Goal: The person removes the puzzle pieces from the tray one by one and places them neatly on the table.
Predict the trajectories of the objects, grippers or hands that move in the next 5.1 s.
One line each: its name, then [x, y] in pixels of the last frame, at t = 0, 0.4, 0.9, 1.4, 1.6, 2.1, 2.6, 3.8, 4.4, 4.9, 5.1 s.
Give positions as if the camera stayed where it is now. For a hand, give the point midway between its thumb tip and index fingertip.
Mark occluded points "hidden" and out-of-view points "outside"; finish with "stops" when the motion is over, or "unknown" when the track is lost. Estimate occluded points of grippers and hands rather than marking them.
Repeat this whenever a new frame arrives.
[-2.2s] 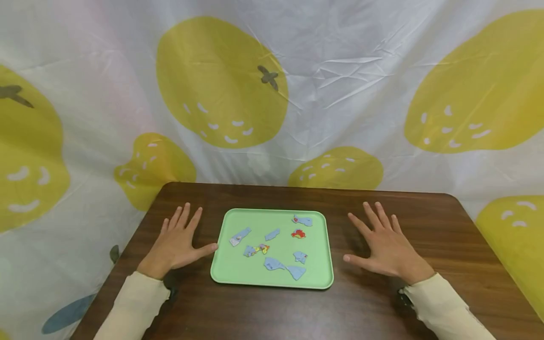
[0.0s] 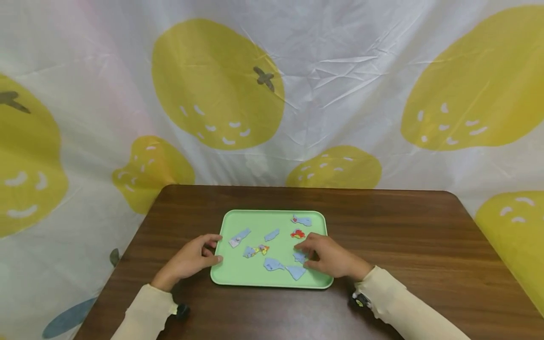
small light blue star-shaped puzzle piece: [299, 257] [301, 257] [302, 256] [307, 246] [311, 239] [324, 224] [334, 210] [337, 198] stops
right hand: [301, 251] [302, 254] [303, 254] [309, 243] [312, 236] [323, 223] [334, 208] [338, 197] [339, 197] [337, 199] [333, 200]

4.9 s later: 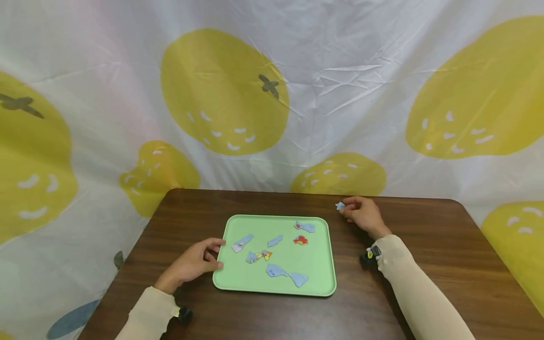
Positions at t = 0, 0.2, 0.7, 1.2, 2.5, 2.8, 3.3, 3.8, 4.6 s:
light blue puzzle piece with a red and white tip: [305, 227] [305, 227] [305, 227] [305, 227] [307, 229] [308, 229] [312, 227] [318, 223] [332, 216]
right hand: [341, 205] [337, 206] [327, 211] [319, 215] [308, 225] [309, 222] [312, 220] [317, 217] [331, 210]

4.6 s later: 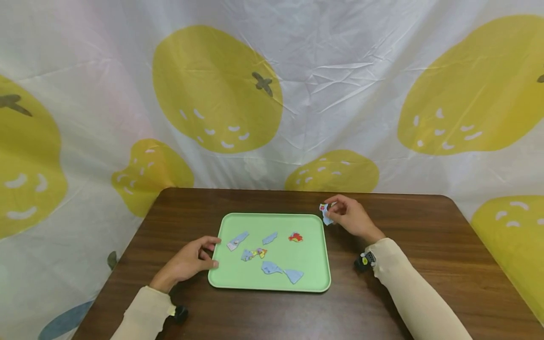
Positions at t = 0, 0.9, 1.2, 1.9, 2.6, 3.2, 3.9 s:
light blue puzzle piece with a red and white tip: [326, 213] [343, 206] [346, 204] stops
right hand: [325, 207] [343, 199] [346, 197] [348, 196] [348, 197] [340, 202] [323, 210]

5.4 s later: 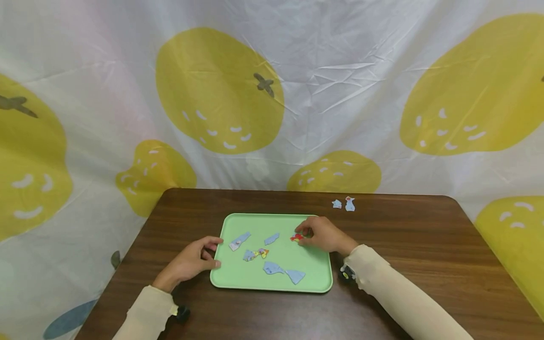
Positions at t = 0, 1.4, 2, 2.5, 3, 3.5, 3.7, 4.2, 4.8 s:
red and yellow puzzle piece: [298, 237] [302, 233] [311, 227] [319, 223] [330, 217] [340, 215] [346, 213] [355, 208] [360, 206]
right hand: [299, 233] [303, 229] [311, 222] [318, 219] [328, 213] [337, 210] [342, 208] [351, 203] [357, 200]

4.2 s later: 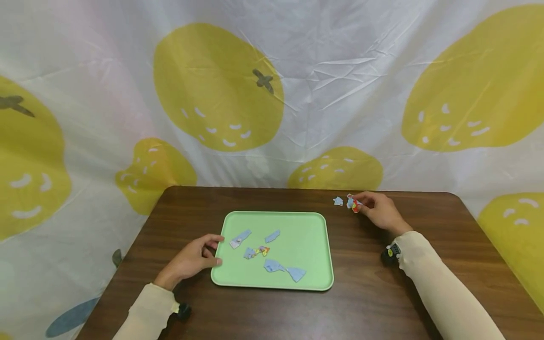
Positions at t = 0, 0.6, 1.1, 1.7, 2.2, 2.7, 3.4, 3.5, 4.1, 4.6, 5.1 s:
right hand: [353, 200] [358, 197] [360, 197] [353, 200] [340, 206] [321, 217] [303, 236] [300, 240] [294, 264] stops

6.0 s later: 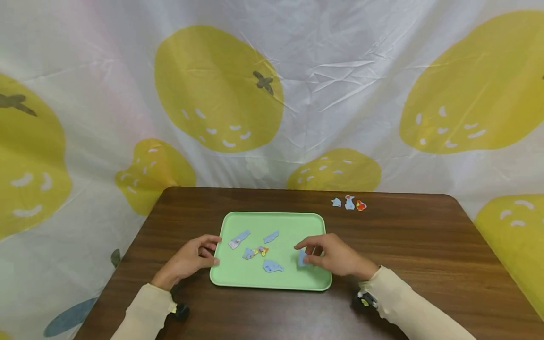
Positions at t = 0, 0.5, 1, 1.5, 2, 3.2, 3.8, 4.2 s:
light blue triangular puzzle piece: [303, 259] [313, 247] [325, 235] [336, 223] [348, 216] [371, 204] [374, 206] [374, 208]
right hand: [301, 250] [311, 239] [323, 227] [334, 216] [345, 208] [369, 197] stops

